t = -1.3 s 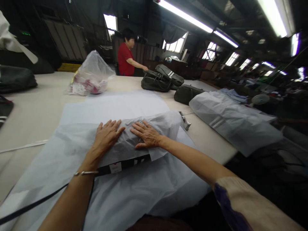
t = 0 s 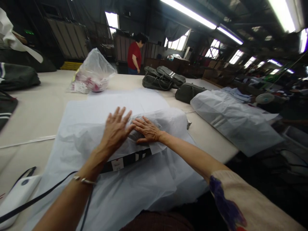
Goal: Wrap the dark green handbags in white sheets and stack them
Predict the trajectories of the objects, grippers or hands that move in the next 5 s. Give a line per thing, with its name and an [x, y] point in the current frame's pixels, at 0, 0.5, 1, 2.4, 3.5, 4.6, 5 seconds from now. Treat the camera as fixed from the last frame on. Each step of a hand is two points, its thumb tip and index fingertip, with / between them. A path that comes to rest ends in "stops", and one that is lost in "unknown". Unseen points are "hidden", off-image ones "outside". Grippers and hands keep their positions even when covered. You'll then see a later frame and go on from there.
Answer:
white wrapping sheet: [129, 144] [132, 155] [141, 164] [142, 165] [135, 151] [128, 161] [120, 153]
left hand: [132, 127]/[130, 115] [149, 141]/[154, 129] [151, 142]/[156, 134] [149, 141]/[155, 134] [131, 145]/[140, 140] outside/[108, 220] [31, 214]/[38, 208]
right hand: [137, 144]/[132, 128] [189, 171]/[185, 170] [196, 204]/[190, 205] [206, 209]/[198, 210] [151, 114]/[152, 117] stops

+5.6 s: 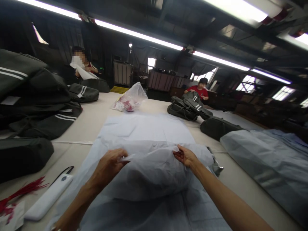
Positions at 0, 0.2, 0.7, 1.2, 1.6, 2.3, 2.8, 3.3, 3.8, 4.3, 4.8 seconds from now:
white wrapping sheet: [149, 167] [149, 163] [149, 163] [154, 162] [154, 162] [155, 162] [157, 161] [158, 161] [164, 158] stops
left hand: [129, 159]/[127, 158] [130, 141]/[129, 140] [175, 153]/[173, 143] [174, 149]/[173, 144] [173, 143]/[172, 142] [171, 138]/[167, 140] [174, 145]/[169, 142] stops
right hand: [177, 145]/[178, 147] [177, 144]/[178, 146] [177, 144]/[177, 145] [181, 142]/[177, 145] [182, 142]/[176, 143] [178, 149]/[177, 143] [185, 145]/[184, 138] [199, 168]/[203, 161] [210, 143]/[209, 146] [200, 179]/[203, 175] [208, 184]/[206, 184]

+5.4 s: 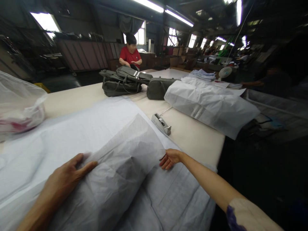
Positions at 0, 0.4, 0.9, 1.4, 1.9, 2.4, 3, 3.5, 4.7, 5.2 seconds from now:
white wrapping sheet: [99, 182] [94, 189] [73, 207] [67, 214] [68, 214] [66, 213] [67, 211] [64, 214] [97, 184] [108, 170]
left hand: [93, 160]/[83, 155] [95, 161]/[89, 156] [96, 163]/[90, 159] [98, 165]/[89, 157] [97, 160]/[90, 159] [92, 161]/[93, 163] [83, 156]/[90, 145] [89, 157]/[92, 155] [95, 156]/[91, 157] [94, 156]/[89, 160]
right hand: [159, 152]/[161, 159] [161, 141]/[161, 138] unknown

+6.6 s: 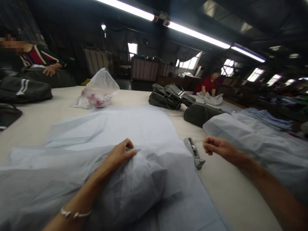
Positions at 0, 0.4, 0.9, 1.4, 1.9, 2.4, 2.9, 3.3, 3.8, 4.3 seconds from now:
white wrapping sheet: [113, 180] [96, 187] [106, 183] [106, 181] [115, 173] [122, 167] [116, 178] [86, 203] [63, 206] [50, 207]
left hand: [135, 151]/[132, 149] [135, 152]/[132, 150] [137, 152]/[133, 149] [135, 150]/[133, 149] [135, 152]/[134, 149] [133, 155]/[132, 151] [136, 155]/[132, 150] [110, 172]/[104, 158] outside [42, 195]/[51, 169]
right hand: [201, 149]/[204, 152] [135, 176]/[138, 171] [139, 155]/[139, 151] [136, 156]/[138, 149] [137, 155]/[136, 149] [138, 152]/[136, 148] [139, 137]/[139, 134] [104, 173]/[104, 153] [74, 168]/[81, 166] [82, 158]/[88, 162]

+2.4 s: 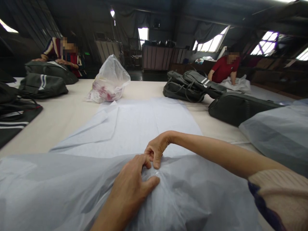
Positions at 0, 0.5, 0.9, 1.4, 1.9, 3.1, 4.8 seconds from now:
white wrapping sheet: [137, 196] [128, 217] outside outside outside outside hidden
left hand: [153, 176]/[150, 168] [156, 177]/[151, 167] outside/[108, 191] outside outside/[31, 203] outside unknown
right hand: [160, 172]/[155, 161] [158, 143]/[157, 138] outside/[105, 190] [65, 203]/[77, 197] [78, 183]/[89, 185] [51, 198]/[62, 197] unknown

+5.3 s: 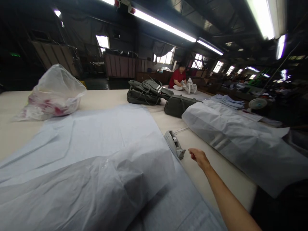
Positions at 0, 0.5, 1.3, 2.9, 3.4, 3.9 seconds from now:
dark green handbag with white stripes: [96, 198] [96, 198] [96, 198] outside [89, 191] [180, 167]
white wrapping sheet: hidden [59, 229] outside outside [60, 223] [189, 178]

